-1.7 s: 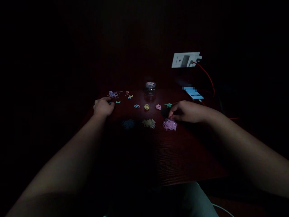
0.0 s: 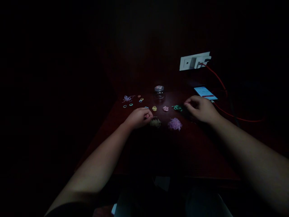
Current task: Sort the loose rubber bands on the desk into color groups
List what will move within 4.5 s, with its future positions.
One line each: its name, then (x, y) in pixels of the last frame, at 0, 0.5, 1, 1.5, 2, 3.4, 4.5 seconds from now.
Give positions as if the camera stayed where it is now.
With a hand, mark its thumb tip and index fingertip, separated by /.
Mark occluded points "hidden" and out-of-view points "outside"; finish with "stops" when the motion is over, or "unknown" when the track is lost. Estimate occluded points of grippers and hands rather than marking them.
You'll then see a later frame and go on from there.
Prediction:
yellow hair band: (142, 99) (142, 99) (144, 98) (155, 105) hidden hidden hidden
green hair band: (131, 104) (131, 104) (131, 104) (131, 104) (131, 104) (131, 104) (179, 107)
left hand: (151, 117)/(150, 119) (141, 102)/(141, 103) (143, 98)/(143, 100) (154, 106)/(154, 107) (136, 98)/(137, 98) (125, 106)/(125, 103) (176, 105)/(177, 106)
right hand: (185, 104)/(185, 106) (185, 104)/(185, 106) (185, 104)/(185, 107) (184, 105)/(184, 107) (183, 105)/(183, 108) (183, 106)/(184, 108) (195, 99)/(190, 99)

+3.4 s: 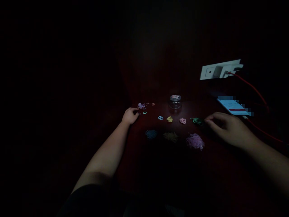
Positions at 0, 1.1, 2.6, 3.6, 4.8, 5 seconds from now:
green hair band: (145, 113) (202, 121) hidden hidden hidden hidden
orange hair band: (153, 104) (153, 104) (215, 122) hidden hidden hidden
left hand: (138, 114)/(139, 111) (196, 118)/(196, 119) (213, 119)/(211, 121) (139, 106)/(138, 105) (138, 104)/(138, 103) (138, 105)/(137, 104)
right hand: (206, 121)/(206, 123) (222, 114)/(215, 114) (239, 108)/(238, 103) (229, 113)/(228, 105) (226, 113)/(224, 105) (226, 113)/(223, 106)

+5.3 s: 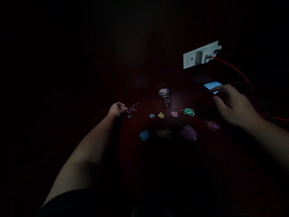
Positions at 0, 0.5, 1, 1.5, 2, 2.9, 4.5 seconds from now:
bunch of lavender hair bands: (125, 108) (125, 110) (127, 113) (125, 114) (122, 111) (143, 117) (144, 118)
left hand: (127, 110)/(125, 107) (127, 111)/(126, 109) (127, 114)/(128, 112) (126, 115)/(126, 115) (123, 112)/(124, 111) (144, 118)/(145, 114) (133, 106)/(133, 105)
right hand: (213, 98)/(210, 91) (211, 99)/(210, 92) (209, 100)/(209, 93) (208, 101)/(208, 93) (208, 102)/(207, 95) (206, 103)/(206, 97) (205, 104)/(206, 99)

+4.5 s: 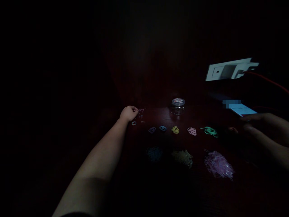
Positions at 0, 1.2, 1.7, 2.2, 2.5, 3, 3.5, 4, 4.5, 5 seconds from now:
small bunch of thin pink rubber bands: (141, 110) (146, 111) (146, 111) (149, 109) (149, 110) (149, 110) (160, 133) (172, 145) (175, 147) (180, 149)
left hand: (138, 111)/(138, 111) (142, 112)/(145, 108) (145, 110)/(145, 111) (149, 108)/(148, 110) (149, 111)/(149, 109) (149, 110)/(147, 112) (162, 131)/(158, 136) (173, 147)/(170, 149) (173, 148)/(171, 149) (177, 150)/(175, 151)
right hand: (242, 128)/(240, 121) (245, 128)/(244, 119) (246, 127)/(243, 120) (247, 125)/(243, 120) (245, 126)/(240, 120) (243, 126)/(237, 121) (203, 148)/(196, 145) (179, 147)/(177, 149) (183, 149)/(181, 149) (187, 148)/(185, 151)

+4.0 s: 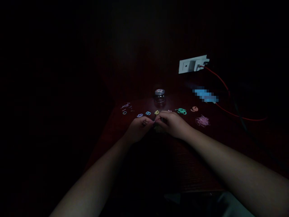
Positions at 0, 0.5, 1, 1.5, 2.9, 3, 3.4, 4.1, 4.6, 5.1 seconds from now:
small bunch of thin pink rubber bands: (154, 122) (155, 122) (158, 123) (193, 118) (190, 117) (190, 117) (190, 122) (202, 119) hidden hidden
left hand: (154, 122)/(153, 125) (154, 122)/(153, 125) (156, 123)/(155, 126) (157, 125)/(157, 127) (189, 117)/(189, 120) (188, 118)/(188, 122) (190, 120)/(186, 122) (176, 115)/(176, 118) (123, 118)/(124, 117) (121, 111)/(122, 112)
right hand: (157, 121)/(156, 123) (160, 122)/(158, 122) (162, 121)/(161, 123) (195, 118)/(193, 119) (198, 122)/(192, 115) (195, 124)/(189, 117) (193, 122)/(189, 122) (206, 117)/(203, 115) unknown

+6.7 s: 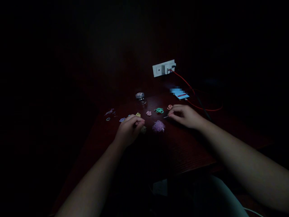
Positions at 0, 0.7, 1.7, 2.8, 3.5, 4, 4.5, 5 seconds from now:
light blue hair band: (108, 119) (108, 119) (108, 119) (108, 119) (108, 119) (113, 115) (117, 112) (128, 112)
thin olive rubber band: hidden hidden (117, 116) (116, 117) (139, 124) hidden hidden hidden
left hand: (143, 122)/(144, 123) (102, 120)/(104, 119) (112, 112)/(112, 114) (115, 116)/(115, 116) (135, 122)/(136, 122) (114, 113)/(117, 112) (118, 109)/(120, 112) (131, 110)/(132, 111)
right hand: (169, 116)/(169, 118) (179, 106)/(181, 108) (167, 116)/(171, 118) stops

